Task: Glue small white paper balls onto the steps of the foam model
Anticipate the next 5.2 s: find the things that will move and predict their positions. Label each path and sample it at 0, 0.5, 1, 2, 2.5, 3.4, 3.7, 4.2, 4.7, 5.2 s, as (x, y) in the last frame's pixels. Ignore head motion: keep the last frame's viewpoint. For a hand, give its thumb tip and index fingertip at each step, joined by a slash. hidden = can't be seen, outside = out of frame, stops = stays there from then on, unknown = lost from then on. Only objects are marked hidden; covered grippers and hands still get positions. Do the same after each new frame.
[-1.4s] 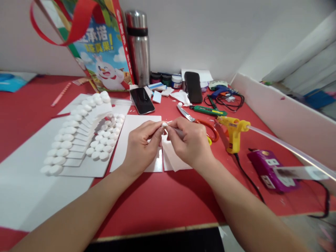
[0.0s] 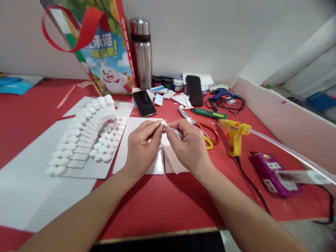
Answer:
white tissue strip rolled into a ball: (165, 125) (170, 130) (174, 134) (166, 125) (167, 126) (171, 130) (171, 131) (165, 126) (165, 126) (168, 128)
right hand: (166, 128)/(167, 133) (170, 130)/(171, 135) (178, 116)/(166, 130) (169, 128)/(174, 138) (167, 130)/(172, 140) (177, 118)/(165, 130) (172, 123)/(168, 132) (166, 129)/(164, 133) (168, 130)/(167, 136) (171, 129)/(169, 135)

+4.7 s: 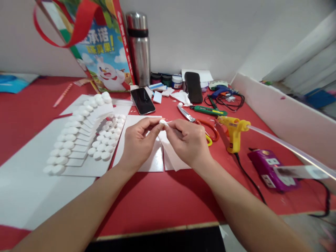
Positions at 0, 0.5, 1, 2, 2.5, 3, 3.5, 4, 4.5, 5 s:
white tissue strip rolled into a ball: (163, 122) (167, 125) (167, 124) (169, 126) (168, 125) (165, 123) (167, 124) (165, 125) (169, 127) (163, 123)
right hand: (167, 126)/(166, 133) (170, 126)/(167, 132) (166, 126)/(167, 125) (188, 101)/(171, 115) (170, 121)/(166, 131) (166, 126)/(169, 132) (168, 126)/(169, 133) (167, 127)/(169, 133) (176, 114)/(166, 126) (167, 126)/(164, 134)

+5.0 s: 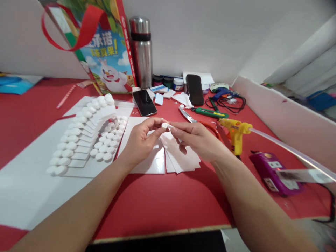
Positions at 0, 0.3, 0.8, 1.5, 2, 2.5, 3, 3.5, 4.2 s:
left hand: (167, 127)/(168, 123) (168, 128)/(167, 124) (171, 132)/(168, 124) (171, 133)/(173, 126) (165, 127)/(171, 121) (164, 128)/(173, 121) (164, 126)/(170, 119) (167, 128)/(169, 122) (167, 129)/(168, 125)
right hand: (169, 129)/(166, 136) (170, 128)/(171, 136) (172, 132)/(169, 139) (170, 131)/(170, 140) (178, 116)/(166, 123) (169, 127)/(166, 119) (167, 132)/(174, 125) (171, 127)/(173, 124) (166, 128)/(172, 127)

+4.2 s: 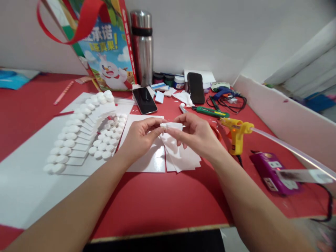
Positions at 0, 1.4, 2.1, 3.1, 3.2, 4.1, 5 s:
left hand: (169, 128)/(169, 123) (168, 131)/(179, 128) (170, 129)/(173, 124) (165, 126)/(171, 123) (166, 127)/(172, 124) (170, 129)/(171, 123) (170, 132)/(170, 125)
right hand: (167, 126)/(173, 126) (175, 131)/(175, 130) (171, 129)/(172, 134) (173, 118)/(172, 131) (170, 124)/(170, 133) (172, 130)/(173, 135) (176, 118)/(176, 128)

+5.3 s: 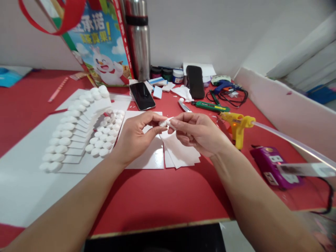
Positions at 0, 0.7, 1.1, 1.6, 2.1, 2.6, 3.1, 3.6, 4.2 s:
right hand: (170, 120)/(174, 126) (168, 120)/(173, 129) (165, 122)/(170, 129) (170, 127)/(167, 130) (170, 131)/(165, 133) (169, 118)/(166, 127) (166, 126)/(163, 130) (171, 128)/(168, 133) (170, 128)/(168, 134)

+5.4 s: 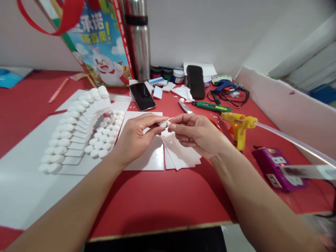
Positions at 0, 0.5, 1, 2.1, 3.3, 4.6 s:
left hand: (167, 127)/(172, 120) (169, 129)/(171, 123) (170, 128)/(171, 120) (166, 127)/(172, 120) (171, 131)/(170, 124) (171, 129)/(169, 129)

